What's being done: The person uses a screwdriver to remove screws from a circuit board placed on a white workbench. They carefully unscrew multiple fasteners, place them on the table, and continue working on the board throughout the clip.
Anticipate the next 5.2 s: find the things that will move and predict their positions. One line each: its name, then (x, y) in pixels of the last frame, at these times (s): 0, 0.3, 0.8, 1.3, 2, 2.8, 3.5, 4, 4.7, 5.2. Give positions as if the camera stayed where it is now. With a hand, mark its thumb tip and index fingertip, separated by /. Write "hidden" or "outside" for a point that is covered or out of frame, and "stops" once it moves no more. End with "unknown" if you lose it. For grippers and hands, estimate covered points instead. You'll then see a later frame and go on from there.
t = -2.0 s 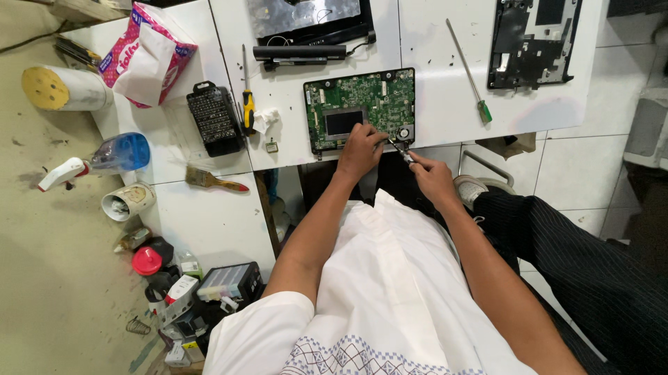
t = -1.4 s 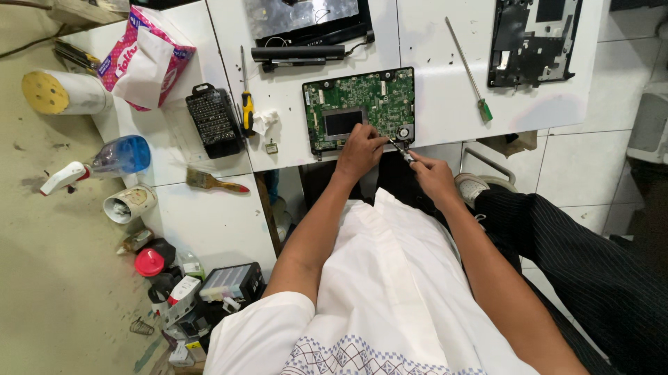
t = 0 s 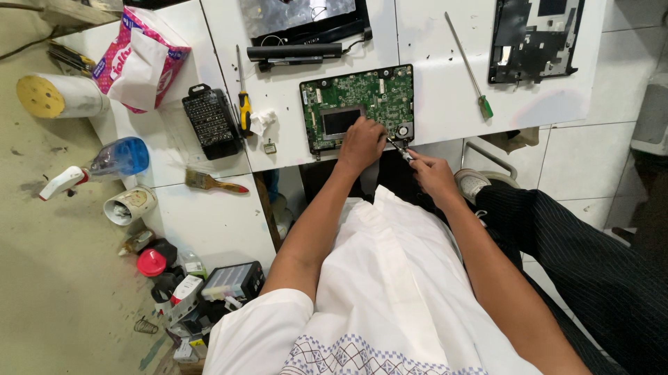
black and grey handled screwdriver-like tool: (407, 156) (407, 156) (408, 157) (411, 155) (414, 151) (390, 159) (398, 160) (402, 132) (386, 128) (393, 125)
left hand: (386, 136)/(385, 135) (385, 136)/(382, 134) (386, 140)/(381, 136) (374, 130)/(373, 131) (379, 126)/(375, 123) (385, 177)/(381, 173) (386, 173)/(384, 170) (376, 149)/(374, 144) (373, 144)/(371, 143) (375, 143)/(371, 142)
right hand: (413, 163)/(411, 151) (413, 163)/(412, 151) (414, 164)/(413, 152) (415, 166)/(413, 150) (418, 161)/(413, 146) (383, 175)/(388, 179) (387, 170)/(388, 170) (395, 141)/(396, 142) (385, 138)/(392, 136) (387, 135)/(395, 133)

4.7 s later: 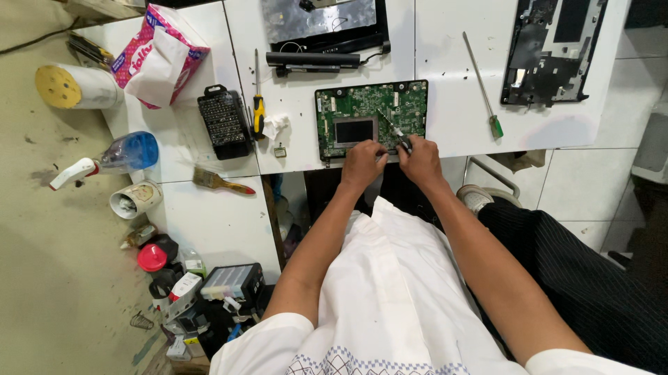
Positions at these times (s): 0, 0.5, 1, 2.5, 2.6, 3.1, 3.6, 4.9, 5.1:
black and grey handled screwdriver-like tool: (400, 138) (408, 136) (413, 137) (414, 158) (415, 156) (415, 157) (437, 164) stops
left hand: (387, 153)/(384, 151) (389, 152)/(385, 151) (389, 151)/(387, 149) (393, 145)/(391, 145) (394, 145)/(390, 145) (392, 146)/(390, 146) (393, 133)/(393, 128) (386, 127)/(390, 124) (386, 126)/(390, 123)
right hand: (398, 148)/(405, 147) (401, 145)/(409, 143) (404, 143)/(409, 140) (420, 165)/(416, 156) (419, 162)/(416, 154) (420, 162)/(415, 156) (435, 168)/(433, 155) (431, 177)/(430, 155) (432, 175)/(432, 154)

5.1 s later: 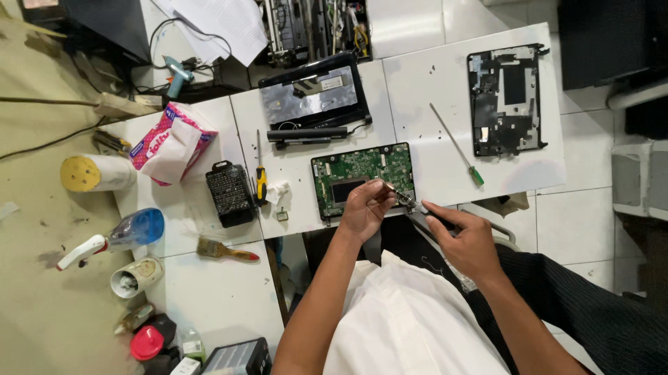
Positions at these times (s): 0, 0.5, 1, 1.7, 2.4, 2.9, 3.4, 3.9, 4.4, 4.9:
black and grey handled screwdriver-like tool: (429, 214) (425, 216) (413, 221) (417, 229) (417, 221) (417, 223) (418, 219) (423, 217) (425, 217) (427, 223)
left hand: (380, 185)/(384, 182) (378, 186)/(382, 182) (373, 196)/(375, 194) (374, 197)/(379, 195) (364, 228)/(363, 209) (365, 229)/(364, 212) (367, 224)/(366, 209) (393, 198)/(391, 194) (387, 184)/(388, 185) (387, 181)/(387, 184)
right hand: (428, 220)/(425, 202) (426, 221)/(421, 202) (420, 230)/(410, 218) (420, 235)/(416, 221) (416, 224)/(416, 214) (420, 227)/(418, 218) (420, 224)/(419, 216) (424, 221)/(421, 211) (425, 218)/(421, 208) (422, 226)/(420, 205)

